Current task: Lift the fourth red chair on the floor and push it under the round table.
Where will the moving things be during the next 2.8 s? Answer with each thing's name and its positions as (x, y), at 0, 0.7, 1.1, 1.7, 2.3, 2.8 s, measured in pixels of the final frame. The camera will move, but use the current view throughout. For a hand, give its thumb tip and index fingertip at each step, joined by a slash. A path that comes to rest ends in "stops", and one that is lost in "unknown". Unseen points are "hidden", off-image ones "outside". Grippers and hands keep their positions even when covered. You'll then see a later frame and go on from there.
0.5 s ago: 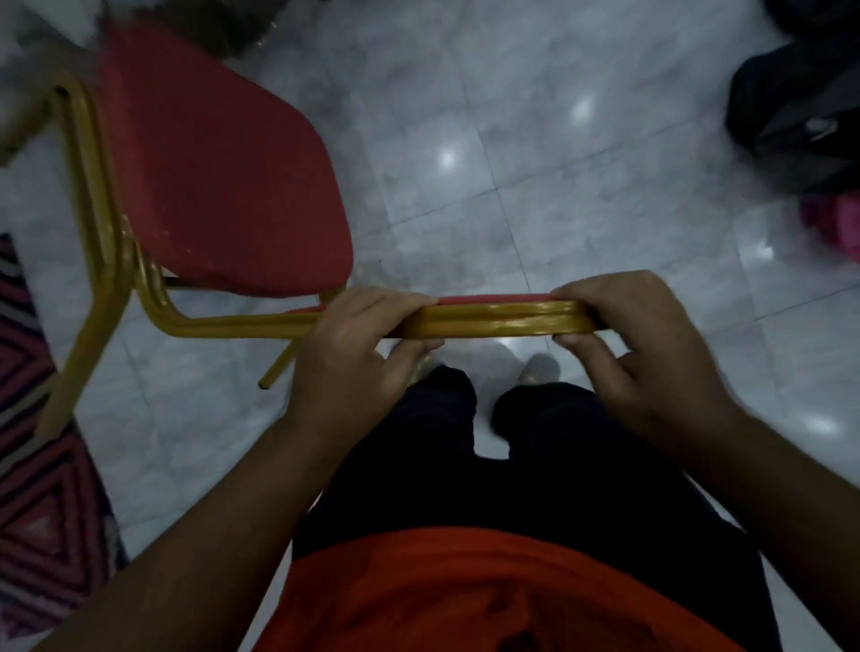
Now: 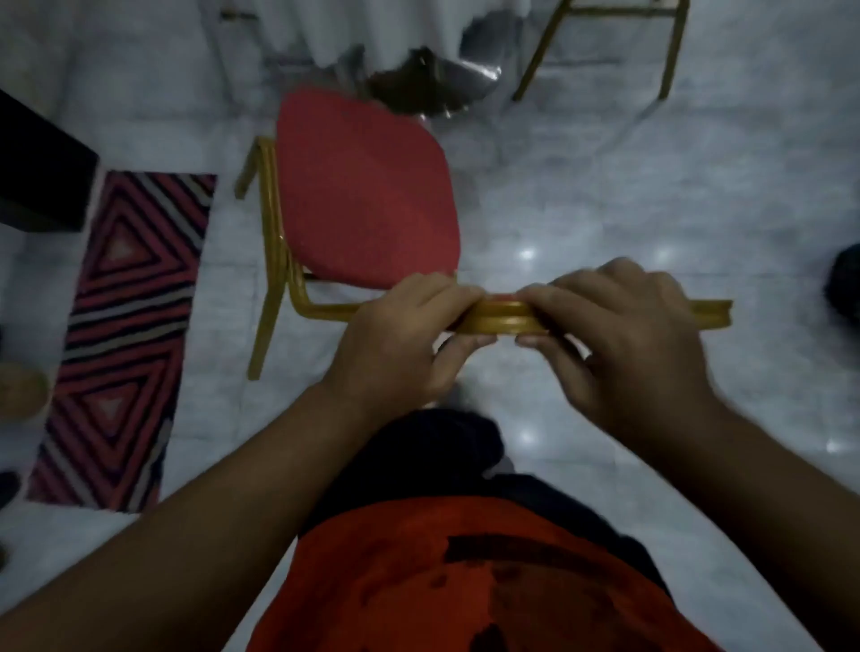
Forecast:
red chair with gold frame: (376, 235) (34, 276) (81, 202) (284, 22) outside outside
left hand: (484, 329)/(477, 298) (127, 409)/(129, 362) (112, 297)/(122, 274) (294, 126)/(288, 131) (259, 12)/(253, 45) outside/(257, 26)
right hand: (526, 333)/(527, 300) (167, 400)/(247, 337) (173, 288)/(239, 257) (314, 117)/(380, 128) (330, 12)/(360, 42) outside/(361, 22)

